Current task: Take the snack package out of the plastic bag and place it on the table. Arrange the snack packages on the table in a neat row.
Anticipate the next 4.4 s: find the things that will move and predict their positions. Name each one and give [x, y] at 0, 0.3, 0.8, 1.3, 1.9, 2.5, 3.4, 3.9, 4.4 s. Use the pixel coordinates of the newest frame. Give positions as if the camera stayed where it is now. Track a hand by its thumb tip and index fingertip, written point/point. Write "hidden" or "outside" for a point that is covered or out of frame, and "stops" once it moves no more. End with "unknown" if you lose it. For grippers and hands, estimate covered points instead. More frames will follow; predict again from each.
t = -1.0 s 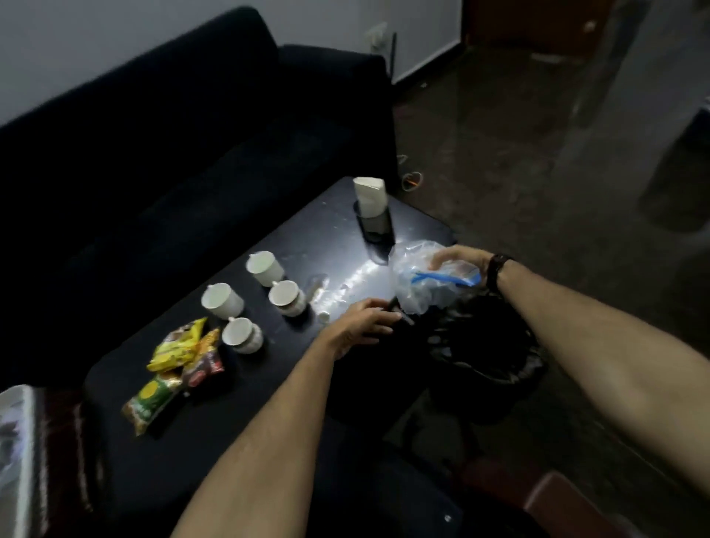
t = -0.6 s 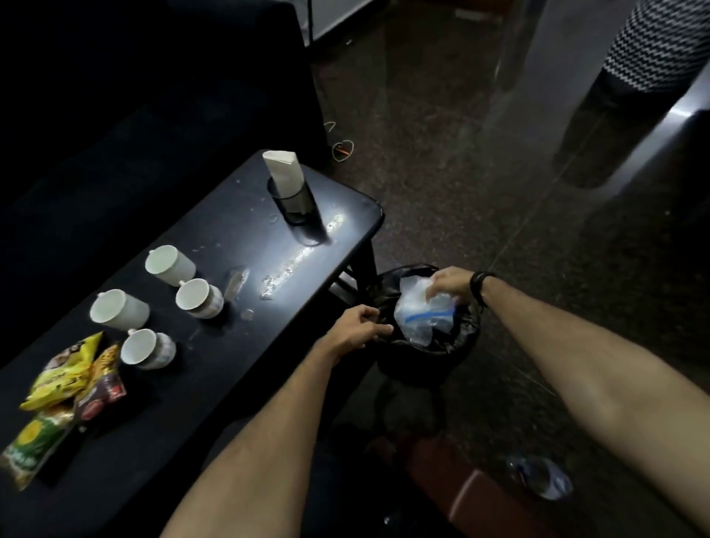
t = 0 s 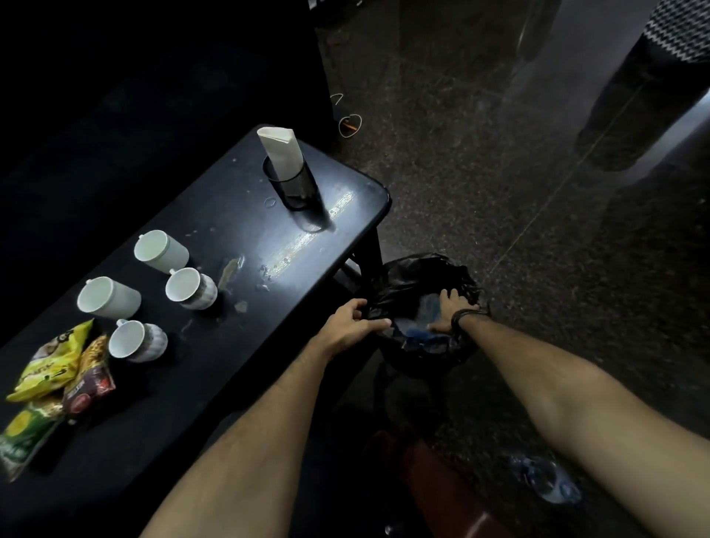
clear plastic zip bag with blue seal: [422, 323] [416, 322] [413, 341] hidden hidden hidden hidden hidden hidden
yellow snack packet: [51, 362] [51, 362] [51, 362] [51, 362] [43, 369] [18, 376] [12, 377] [5, 379] outside
green snack packet: [27, 433] [27, 433] [27, 433] [27, 433] [25, 428] [11, 444] outside outside outside
brown and orange snack mixture packet: [89, 377] [89, 377] [89, 377] [89, 377] [81, 385] [94, 376] [71, 415] [71, 415] [61, 405]
left hand: [390, 322]/[367, 303] [389, 319]/[365, 299] [296, 311]/[273, 290] [81, 410]/[60, 400] [26, 441]/outside [10, 442]/outside [21, 458]/outside [6, 469]/outside [9, 468]/outside
right hand: [426, 325]/[449, 288] [424, 329]/[435, 304] [337, 289]/[346, 275] [126, 354]/[126, 345] [52, 398]/[40, 364] [49, 412]/[56, 360] [47, 381]/[14, 376] [3, 406]/outside [30, 434]/[46, 384]

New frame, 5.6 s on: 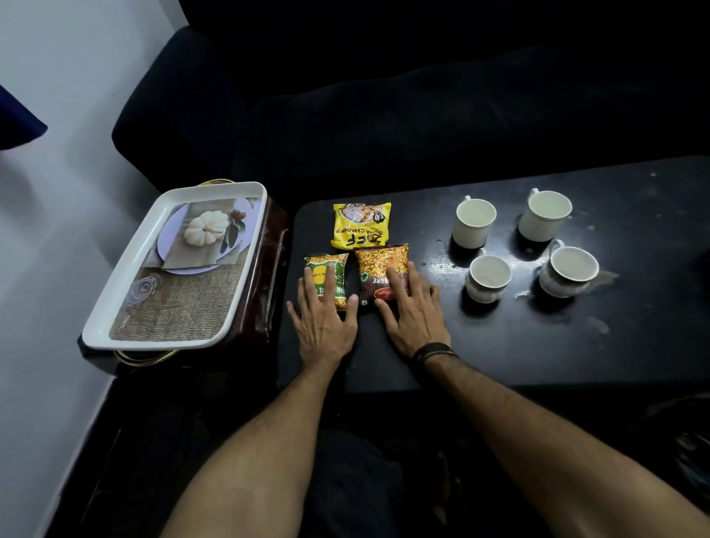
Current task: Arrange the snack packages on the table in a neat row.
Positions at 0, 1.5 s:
right hand: [381, 301]/[393, 266] [399, 301]/[412, 268]

